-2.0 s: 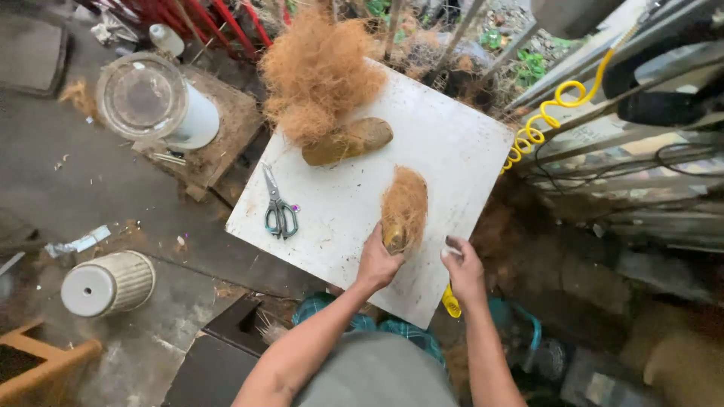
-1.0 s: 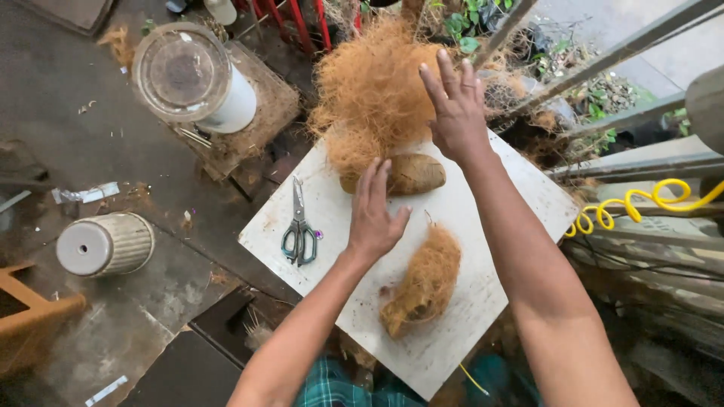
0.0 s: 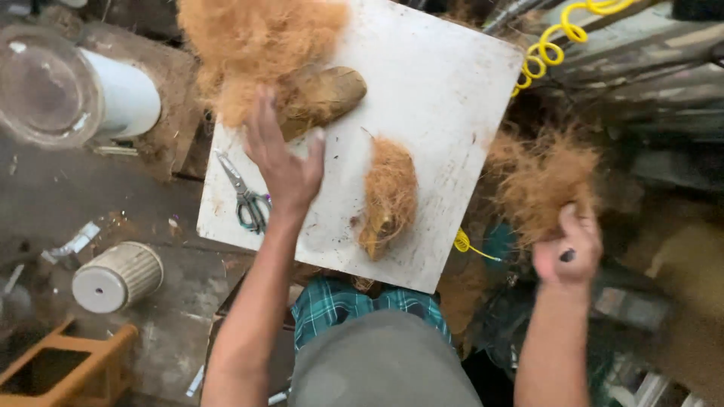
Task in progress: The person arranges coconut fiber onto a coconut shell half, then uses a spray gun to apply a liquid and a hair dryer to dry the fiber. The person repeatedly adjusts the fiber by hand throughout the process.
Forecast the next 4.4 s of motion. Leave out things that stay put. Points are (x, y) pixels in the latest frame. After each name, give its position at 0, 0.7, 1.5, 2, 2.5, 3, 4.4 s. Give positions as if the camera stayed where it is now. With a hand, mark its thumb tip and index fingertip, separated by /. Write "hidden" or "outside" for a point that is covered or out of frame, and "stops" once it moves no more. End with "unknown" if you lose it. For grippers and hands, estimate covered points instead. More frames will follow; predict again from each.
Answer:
fiber-covered wooden shoe form: (387, 198) (387, 198) (387, 198) (387, 198) (387, 198) (387, 198) (364, 214)
handful of coconut fiber: (545, 183) (408, 280) (386, 281) (379, 294) (495, 298) (505, 303) (495, 269)
small tuft of coconut fiber: hidden hidden hidden hidden (296, 232) (292, 216) (292, 216)
left hand: (314, 128)/(268, 91) (381, 287)/(377, 286) (376, 296)/(358, 259) (362, 290)/(357, 291) (296, 249)/(284, 231) (395, 260)/(366, 219) (339, 246)/(350, 223)
right hand: (566, 206)/(580, 179) (435, 277)/(431, 275) (407, 286)/(406, 275) (408, 297)/(412, 283) (507, 302)/(510, 289) (514, 309)/(521, 293) (509, 274)/(513, 256)

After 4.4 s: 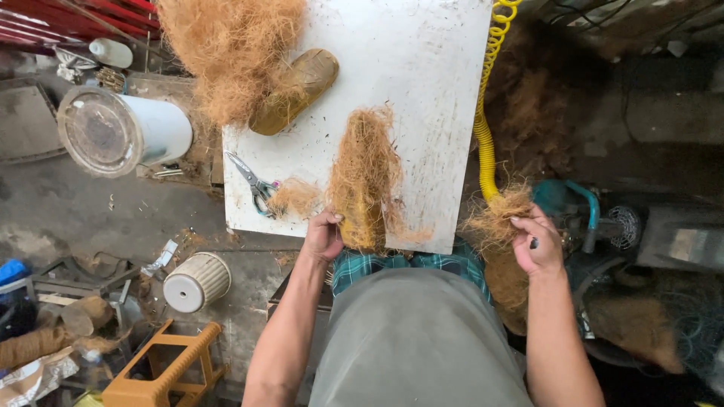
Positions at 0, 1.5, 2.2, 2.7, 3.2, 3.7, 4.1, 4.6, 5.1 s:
fiber-covered wooden shoe form: (363, 184) (379, 171) (359, 161) (369, 143) (384, 136) (374, 147) (374, 147) (381, 141) (385, 173)
handful of coconut fiber: (500, 216) (460, 199) (500, 211) (493, 211) (491, 202) (425, 222) (417, 237) (413, 213) hidden
left hand: (340, 216)/(349, 194) (357, 203)/(362, 181) (348, 192)/(336, 170) (353, 186)/(342, 162) (370, 187)/(365, 161) (415, 235)/(412, 220) (383, 242)/(383, 238) (371, 189)/(358, 169) (379, 249)/(360, 213)
right hand: (515, 218)/(517, 199) (472, 192)/(468, 183) (511, 210)/(512, 197) (505, 206)/(502, 198) (502, 199)/(498, 187) (433, 216)/(433, 209) (444, 230)/(445, 226) (443, 201)/(454, 177) (403, 151)/(420, 131)

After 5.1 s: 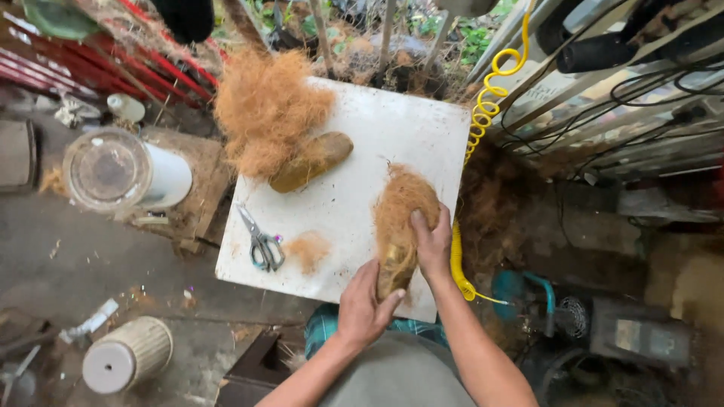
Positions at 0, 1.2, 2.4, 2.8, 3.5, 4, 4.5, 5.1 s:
fiber-covered wooden shoe form: (403, 228) (383, 272) (387, 284) (383, 279) (388, 276) (389, 269) (385, 257) (336, 223)
left hand: (400, 290)/(382, 258) (363, 225)/(377, 227) (363, 252)/(384, 257) (365, 228)/(370, 223) (377, 244)/(387, 241) (421, 300)/(376, 258) (409, 285)/(387, 242) (340, 249)/(340, 221)
right hand: (418, 212)/(429, 201) (395, 244)/(402, 221) (403, 233)/(400, 229) (389, 226)/(388, 232) (397, 250)/(409, 229) (399, 257)/(415, 244) (402, 267)/(401, 264) (431, 298)/(428, 273)

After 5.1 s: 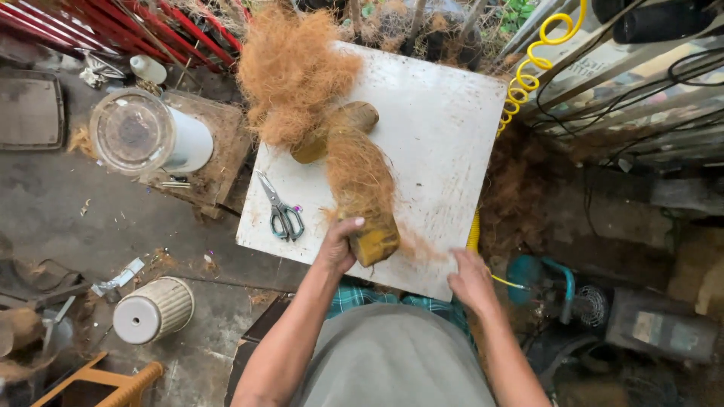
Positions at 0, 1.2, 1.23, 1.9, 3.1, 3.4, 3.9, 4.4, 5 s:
fiber-covered wooden shoe form: (362, 194) (336, 187) (335, 188) (388, 195) (396, 191) (396, 191) (403, 187) (403, 188) (401, 192)
handful of coconut fiber: (421, 249) (421, 249) (421, 249) (473, 232) (405, 167) (403, 154) (406, 151) hidden hidden
left hand: (365, 220)/(366, 192) (353, 236)/(326, 183) (353, 236)/(325, 184) (403, 218)/(374, 196) (387, 176)/(390, 181) (387, 151)/(377, 155) (400, 154)/(398, 137) (402, 164)/(390, 147) (385, 170)/(382, 164)
right hand: (451, 275)/(449, 251) (476, 208)/(477, 193) (471, 208)/(471, 195) (473, 232)/(472, 225) (431, 160)/(425, 170) (431, 152)/(424, 162) (413, 157)/(414, 164) (396, 158)/(389, 149) (402, 162)/(400, 147)

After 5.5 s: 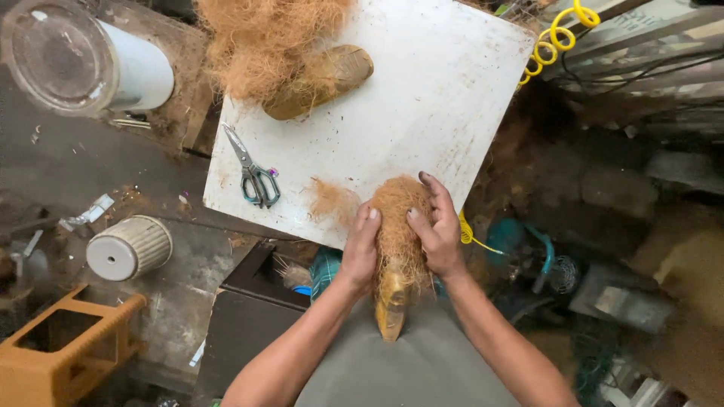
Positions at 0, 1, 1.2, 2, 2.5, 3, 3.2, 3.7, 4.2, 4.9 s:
fiber-covered wooden shoe form: (399, 251) (406, 277) (403, 273) (401, 276) (403, 271) (398, 282) (329, 254) (295, 250) (363, 242) (372, 211)
small tuft of coconut fiber: (333, 201) (333, 201) (333, 201) (333, 201) (333, 201) (333, 201) (342, 197) (369, 187) (447, 217) (429, 200)
left hand: (379, 208)/(390, 191) (389, 207)/(401, 191) (385, 202)/(410, 203) (379, 204)/(429, 219) (396, 220)/(425, 243) (355, 221)/(408, 233) (289, 224)/(350, 221) (256, 225)/(316, 219) (335, 206)/(382, 214) (361, 201)/(353, 204)
right hand: (410, 213)/(425, 176) (423, 246)/(446, 216) (439, 251)/(444, 224) (440, 236)/(443, 201) (437, 239)/(450, 210) (414, 224)/(406, 198) (390, 193)/(389, 179) (378, 191)/(375, 182) (444, 212)/(435, 208) (441, 210)/(446, 195)

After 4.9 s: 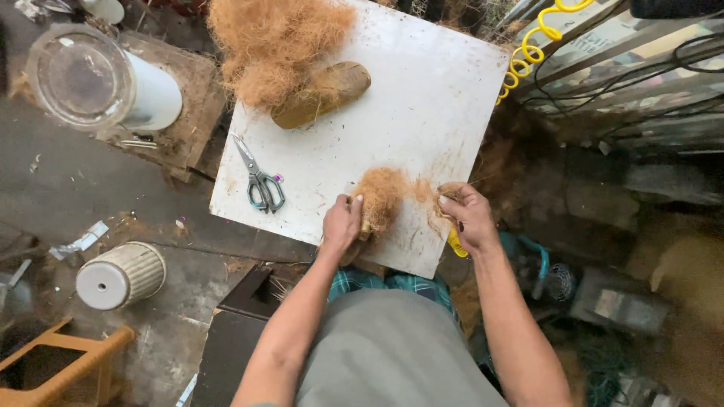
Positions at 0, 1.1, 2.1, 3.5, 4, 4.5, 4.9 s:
fiber-covered wooden shoe form: (374, 207) (367, 211) (389, 200) (390, 254) (380, 263) (387, 264) (391, 259)
small tuft of coconut fiber: (428, 197) (391, 178) hidden hidden hidden hidden hidden
left hand: (364, 198)/(356, 204) (329, 167)/(318, 142) (389, 182)/(385, 160) (380, 187)/(394, 206) (369, 196)/(382, 196) (380, 218)/(394, 205) (402, 242)/(394, 224)
right hand: (439, 202)/(443, 188) (396, 172)/(397, 159) (405, 169)/(399, 155) (443, 207)/(430, 181) (397, 209)/(394, 188) (403, 220)/(417, 195) (395, 241)/(426, 208)

